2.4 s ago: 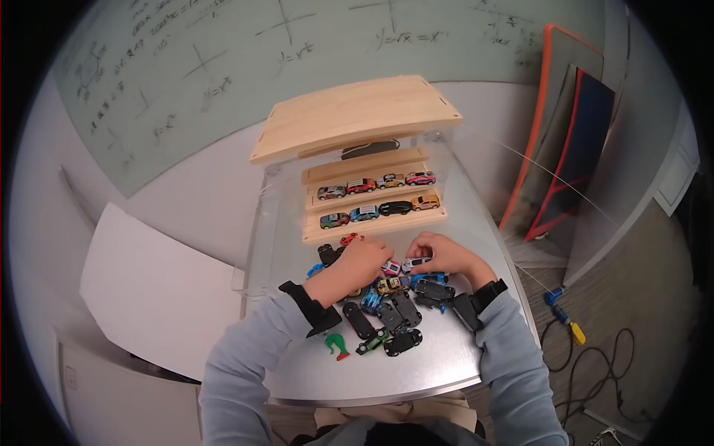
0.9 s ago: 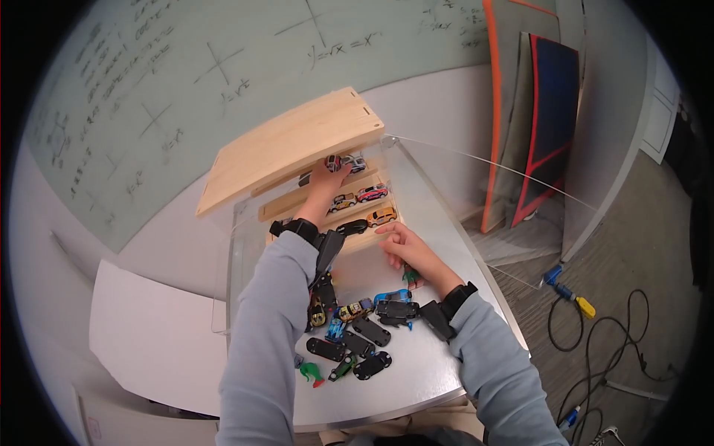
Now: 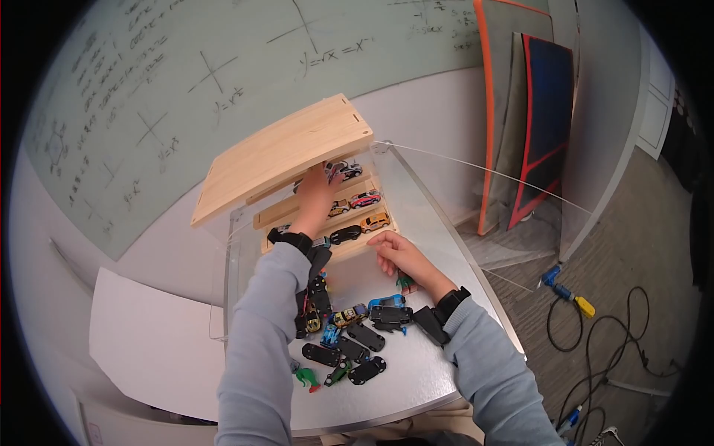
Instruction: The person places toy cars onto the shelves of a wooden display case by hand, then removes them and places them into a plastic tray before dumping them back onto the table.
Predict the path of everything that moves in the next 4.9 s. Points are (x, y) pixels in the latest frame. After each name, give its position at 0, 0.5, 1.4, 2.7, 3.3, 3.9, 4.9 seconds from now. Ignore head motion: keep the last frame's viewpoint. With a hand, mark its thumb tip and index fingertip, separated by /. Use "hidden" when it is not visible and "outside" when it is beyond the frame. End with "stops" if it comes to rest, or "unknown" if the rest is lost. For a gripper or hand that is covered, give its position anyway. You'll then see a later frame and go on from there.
blue toy car: (387, 301) (387, 301) (387, 301) (296, 198) stops
yellow and dark patterned toy car: (349, 316) (349, 316) (361, 314) hidden (275, 193) (279, 203) (273, 210)
left hand: (343, 175)/(323, 164) (327, 186)/(321, 177) (368, 327)/(363, 303) (301, 209)/(294, 195) (287, 194)/(278, 185) (284, 210)/(282, 192) (321, 316)/(314, 281)

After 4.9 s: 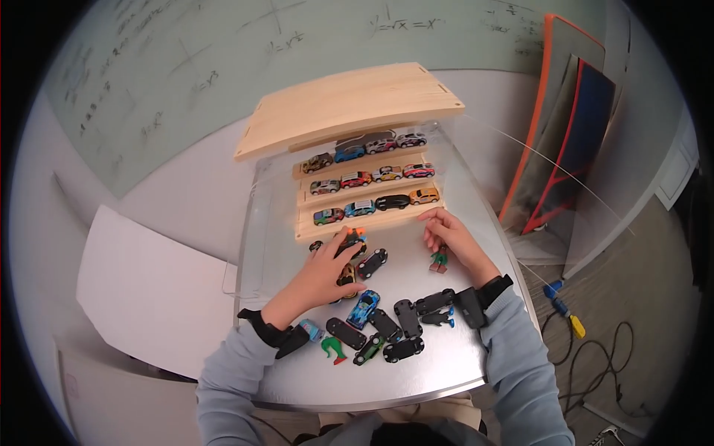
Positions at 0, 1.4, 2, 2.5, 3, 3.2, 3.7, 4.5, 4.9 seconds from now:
dark red patterned toy car: hidden (390, 126) (370, 129) (346, 133) stops
yellow toy race car: (350, 243) (326, 218) (312, 216) (305, 219) hidden hidden hidden hidden hidden
red toy sports car: hidden (283, 267) (268, 260) (268, 257) (273, 261) (273, 260) (280, 263) (282, 257) (285, 245)
left hand: (361, 284)/(360, 245) (313, 226)/(328, 215) (295, 215)/(314, 221) (291, 213)/(308, 219) (304, 222)/(320, 221) (304, 221)/(321, 221) (310, 226)/(328, 228) (312, 235)/(322, 217) (312, 230)/(310, 208)
right hand: (428, 223)/(419, 221) (375, 129)/(384, 117) (372, 122)/(375, 110) (315, 220)/(303, 203) unknown

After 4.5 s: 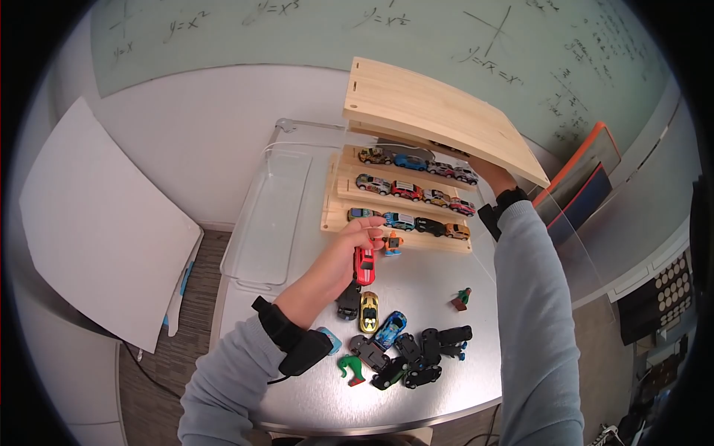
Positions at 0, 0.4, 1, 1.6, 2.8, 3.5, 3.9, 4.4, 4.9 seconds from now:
red toy sports car: (365, 263) (372, 248) (373, 238) (378, 237) (381, 220) (411, 135) stops
red and black toy car: hidden hidden hidden hidden hidden (346, 252) (346, 258) (381, 246) (398, 132)
left hand: (371, 239)/(382, 221) (372, 234)/(369, 205) (368, 225)/(369, 207) (371, 224)/(373, 211) (386, 228)/(373, 211) (373, 313)/(378, 284) (379, 293)/(381, 277) (377, 214)/(389, 213) (389, 323)/(381, 275)

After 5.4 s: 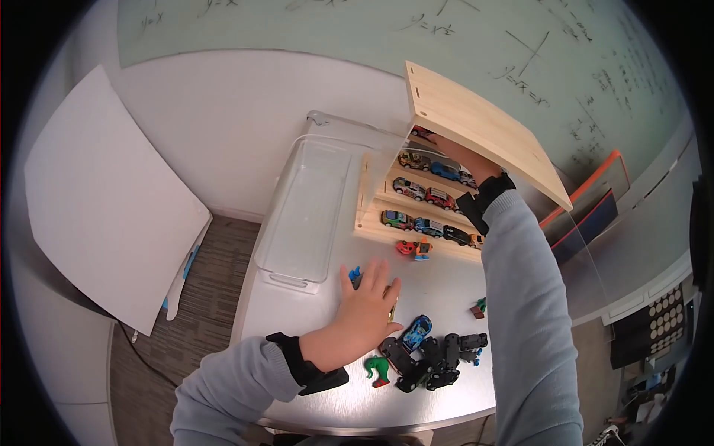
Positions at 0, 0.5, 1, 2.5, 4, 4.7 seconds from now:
shiny gold toy car: (393, 309) (402, 295) (405, 276) (401, 293) (399, 292) (403, 287)
orange and blue figurine: (422, 250) (422, 250) (422, 250) (422, 250) (386, 188) (387, 189)
left hand: (400, 329)/(398, 281) (383, 306)/(387, 284) (390, 289)/(384, 275) (389, 302)/(391, 283) (389, 301)/(392, 282) (390, 297)/(391, 277)
right hand: (433, 130)/(440, 118) (425, 240)/(424, 226) (435, 318)/(433, 302) (390, 232)/(402, 231) (380, 184)/(383, 172) (479, 309)/(484, 290)

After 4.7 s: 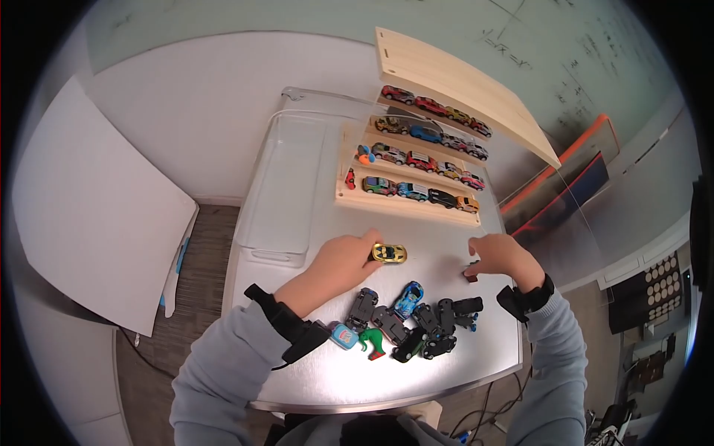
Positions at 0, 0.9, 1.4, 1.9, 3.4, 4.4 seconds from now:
shiny gold toy car: (388, 253) (386, 248) (387, 249) (386, 241) (378, 211) (382, 218)
green and brown figurine: (471, 271) (374, 118) stops
left hand: (377, 265)/(376, 245) (377, 259)/(375, 239) (377, 259)/(373, 240) (374, 251)/(372, 233) (369, 226)/(363, 215) (374, 233)/(365, 220)
right hand: (471, 273)/(475, 252) (370, 125)/(370, 108) (377, 128)/(381, 108) (390, 143)/(392, 124) (376, 76)/(382, 69) (376, 96)/(383, 85)

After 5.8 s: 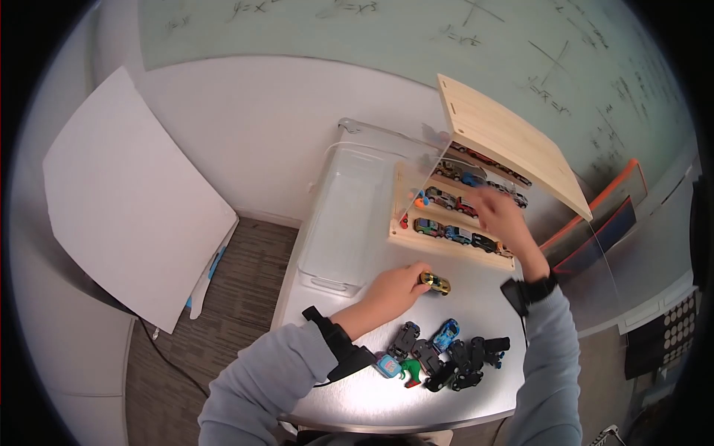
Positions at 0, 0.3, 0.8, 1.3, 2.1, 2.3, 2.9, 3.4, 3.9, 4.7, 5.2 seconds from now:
shiny gold toy car: (435, 283) (443, 314) (454, 317) stops
small light blue toy: (387, 365) (387, 365) (387, 365) (387, 365) (383, 260) hidden hidden hidden hidden (377, 212) (377, 207)
left hand: (425, 286)/(426, 270) (432, 316)/(436, 305) (463, 312)/(465, 308) (470, 322)/(466, 317) (438, 284)/(447, 268) (418, 251)/(422, 236) (393, 239)/(400, 221) (414, 238)/(423, 219) (413, 241)/(417, 212) (406, 229)/(408, 218) (402, 219)/(402, 214)
right hand: (474, 200)/(470, 202) (502, 274)/(494, 273) (494, 296)/(478, 286) (495, 304)/(479, 296) (492, 299)/(480, 293) stops

